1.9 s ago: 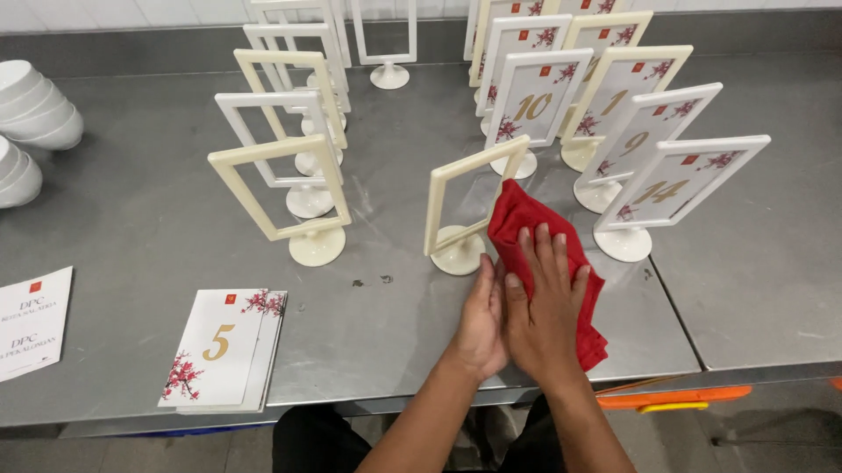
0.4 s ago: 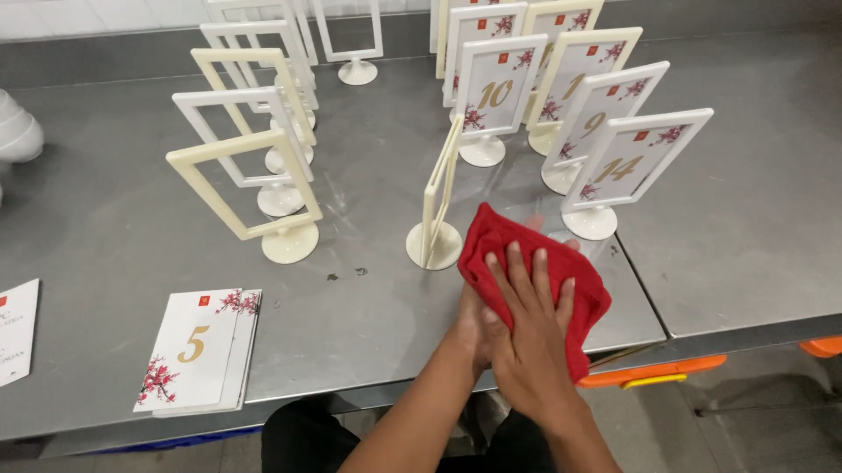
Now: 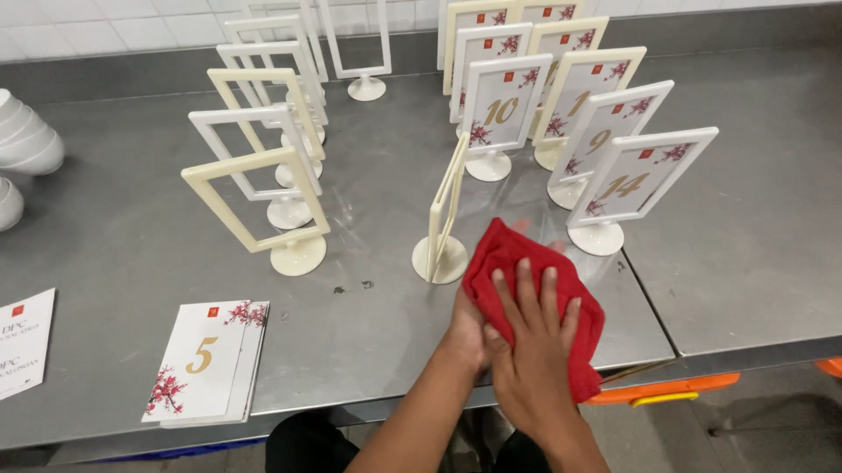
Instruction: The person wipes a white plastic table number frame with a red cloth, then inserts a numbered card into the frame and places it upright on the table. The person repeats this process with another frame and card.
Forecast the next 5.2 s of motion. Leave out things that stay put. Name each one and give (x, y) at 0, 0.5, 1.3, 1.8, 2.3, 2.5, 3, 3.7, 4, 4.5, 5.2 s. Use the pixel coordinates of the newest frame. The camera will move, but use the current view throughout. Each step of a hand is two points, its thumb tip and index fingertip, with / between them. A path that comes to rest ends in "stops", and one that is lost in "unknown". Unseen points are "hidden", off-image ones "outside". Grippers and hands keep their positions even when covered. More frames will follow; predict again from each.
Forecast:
red cloth: (537, 292) (542, 292) (533, 268) (565, 275) (530, 285) stops
clear plastic sheet: (526, 269) (515, 260) (493, 287) (479, 304) (524, 285) (526, 281) (488, 123) (463, 154) (463, 154) (463, 160) (458, 191)
left hand: (476, 238)/(523, 226) (487, 244)/(518, 218) (495, 246)/(525, 236) (478, 307)/(488, 263) (483, 301)/(520, 280) (461, 292)/(450, 260) (405, 185)/(424, 167) (395, 182)/(419, 171) (394, 183)/(419, 172) (395, 186)/(418, 169) (415, 212)/(423, 203)
right hand: (490, 327)/(495, 274) (491, 317)/(492, 268) (490, 284)/(490, 240) (536, 265)/(541, 235) (505, 336)/(502, 305) (532, 294)/(532, 288) (508, 126)/(507, 118) (473, 144)/(468, 137) (480, 143)/(475, 136) (477, 149)/(472, 143) (484, 160)/(479, 116)

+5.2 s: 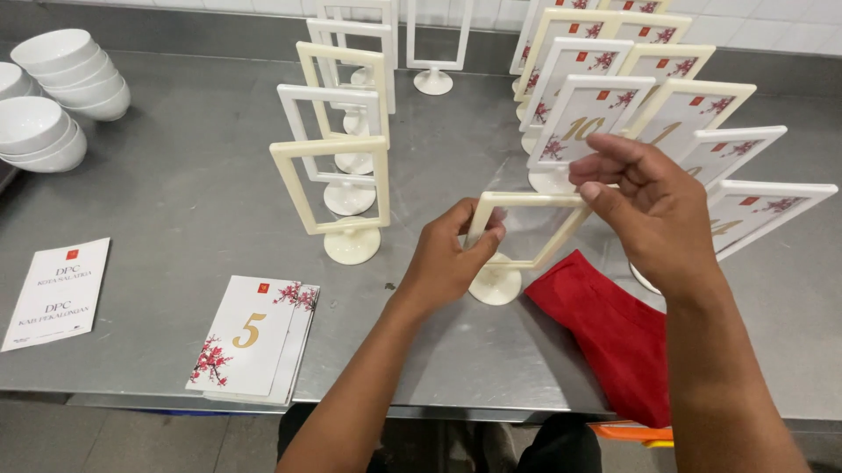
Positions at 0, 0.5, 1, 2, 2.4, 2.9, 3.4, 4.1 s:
red cloth: (610, 328) (610, 328) (610, 328) (610, 328) (595, 310) (532, 341) (541, 302) (529, 304)
cream plastic table number frame: (524, 235) (520, 233) (526, 236) (497, 159) stops
clear plastic sheet: (533, 210) (523, 228) (528, 232) (498, 157) stops
floral number 5 card: (247, 332) (247, 332) (247, 332) (248, 327) (283, 350) (502, 305) (482, 298) (474, 324)
left hand: (497, 229)/(503, 219) (479, 259)/(486, 261) (378, 294)/(371, 253) (242, 326)/(217, 323) (255, 352)/(271, 317) (499, 279)/(490, 228) (450, 252)/(509, 247) (442, 254)/(484, 245)
right hand: (587, 188)/(590, 142) (579, 191)/(568, 179) (629, 297)/(650, 263) (459, 251)/(472, 222) (554, 357)/(584, 309) (526, 325)/(520, 285) (504, 254)/(506, 237) (476, 266)/(477, 238)

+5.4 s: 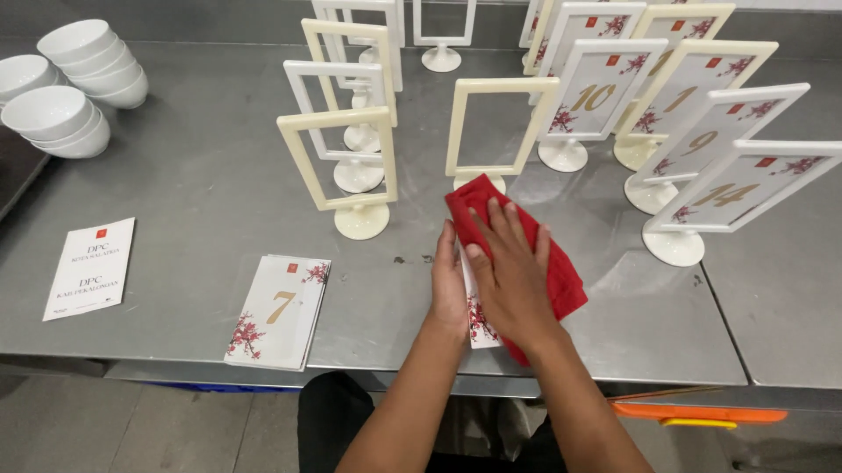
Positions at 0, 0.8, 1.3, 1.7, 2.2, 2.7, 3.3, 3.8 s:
red cloth: (520, 260) (541, 255) (627, 256) (509, 284) (536, 258) (529, 250) (507, 260) (522, 262)
floral number 5 card: (475, 296) (514, 288) (487, 252) (476, 249) (471, 274) (472, 282) hidden hidden
left hand: (449, 207)/(499, 222) (517, 238)/(518, 215) (460, 216)/(472, 213) (438, 219)/(506, 209) (447, 225)/(513, 224) (445, 226)/(510, 229) (448, 220)/(497, 217) (460, 242)/(509, 226)
right hand: (469, 249)/(468, 214) (529, 232)/(535, 204) (669, 244)/(631, 251) (472, 301)/(471, 254) (485, 249)/(492, 221) (480, 241)/(482, 209) (467, 266)/(461, 231) (472, 268)/(465, 232)

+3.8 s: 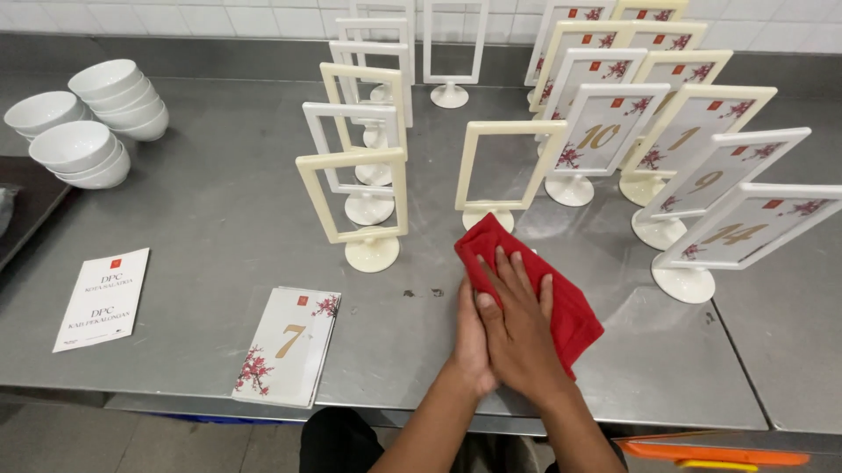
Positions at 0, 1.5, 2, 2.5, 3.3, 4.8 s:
red cloth: (533, 292) (555, 304) (555, 304) (555, 304) (555, 304) (566, 317)
floral number 5 card: hidden (594, 50) (559, 76) (534, 103) (501, 159) (505, 168)
clear plastic sheet: (287, 344) (287, 344) (287, 344) (287, 344) (287, 344) (296, 330)
left hand: (470, 270)/(518, 254) (488, 116)/(486, 104) (494, 124)/(492, 109) (500, 139)/(496, 128) (489, 198)/(486, 190) (297, 313)/(300, 281)
right hand: (483, 297)/(475, 260) (581, 96)/(585, 83) (561, 104)/(561, 89) (548, 123)/(551, 106) (535, 144)/(522, 114) (522, 330)/(529, 284)

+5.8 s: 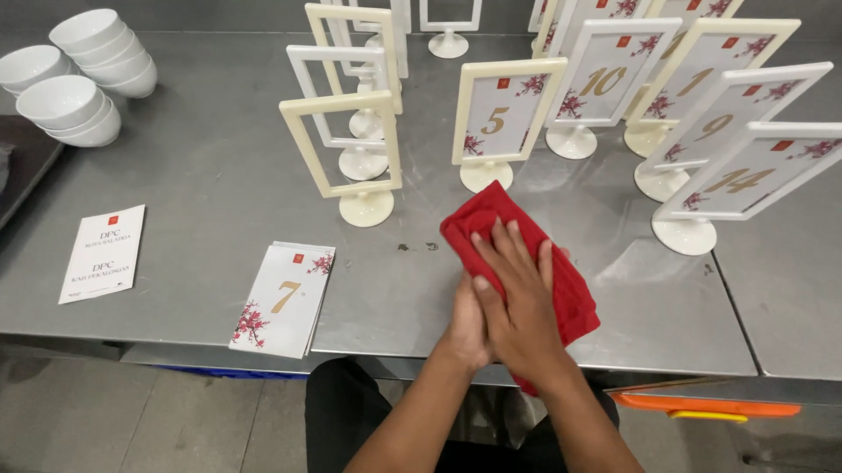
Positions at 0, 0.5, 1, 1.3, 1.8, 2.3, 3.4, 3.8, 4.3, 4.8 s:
red cloth: (522, 269) (508, 267) (532, 268) (535, 250) (510, 263) (510, 272) (504, 246) (534, 261) (521, 262) (519, 263)
clear plastic sheet: (447, 274) (511, 271) (496, 277) (492, 267) (509, 273) (517, 262) (492, 261) (485, 261) (473, 256) (474, 262)
left hand: (470, 240)/(521, 228) (471, 224)/(520, 219) (478, 228)/(535, 227) (471, 225)/(525, 214) (471, 219)/(527, 211) (481, 209)/(547, 212) (482, 225)/(522, 226) (464, 210)/(512, 200) (429, 206)/(492, 196) (435, 207)/(499, 200)
right hand: (475, 277)/(472, 234) (468, 291)/(464, 250) (495, 284)/(494, 242) (511, 222)/(516, 191) (475, 243)/(470, 211) (473, 270)/(466, 238) (462, 243)/(457, 217) (509, 239)/(518, 209) (494, 242)/(497, 213) (497, 243)/(503, 208)

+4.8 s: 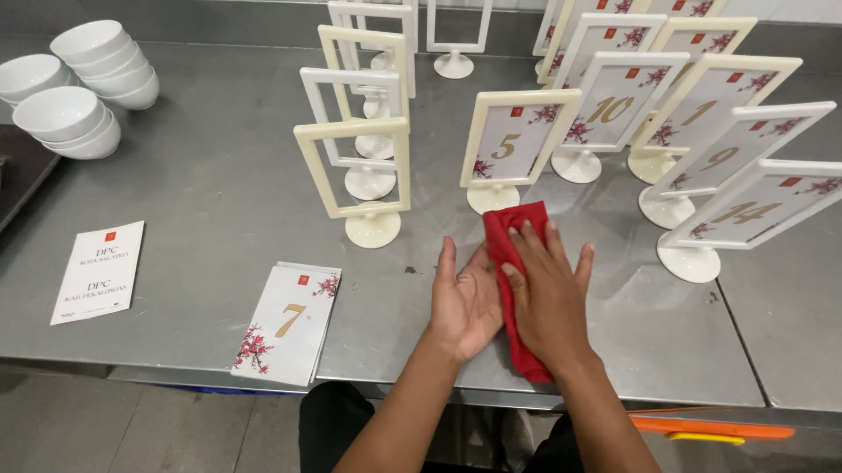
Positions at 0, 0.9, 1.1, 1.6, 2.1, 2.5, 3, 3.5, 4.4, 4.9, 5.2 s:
red cloth: (526, 289) (558, 298) (515, 290) (528, 308) (540, 294) (532, 276) (535, 276) (506, 311) (532, 296) (532, 291) (516, 309)
clear plastic sheet: (480, 286) (509, 291) (520, 274) (489, 279) (492, 292) (491, 295) (494, 292) (517, 267) (487, 286) (489, 285) (521, 277)
left hand: (442, 230)/(506, 225) (504, 241)/(536, 231) (466, 238)/(521, 221) (459, 232)/(498, 213) (469, 238)/(513, 226) (484, 240)/(515, 241) (473, 235)/(515, 235) (450, 232)/(511, 211) (449, 232)/(506, 223) (454, 234)/(510, 224) (473, 242)/(524, 233)
right hand: (503, 267)/(508, 231) (539, 297)/(546, 249) (481, 314)/(474, 270) (498, 287)/(500, 255) (517, 259)/(517, 230) (504, 238)/(503, 215) (504, 242)/(505, 215) (478, 299)/(466, 259) (512, 260)/(513, 231) (513, 254)/(511, 224) (478, 284)/(474, 250)

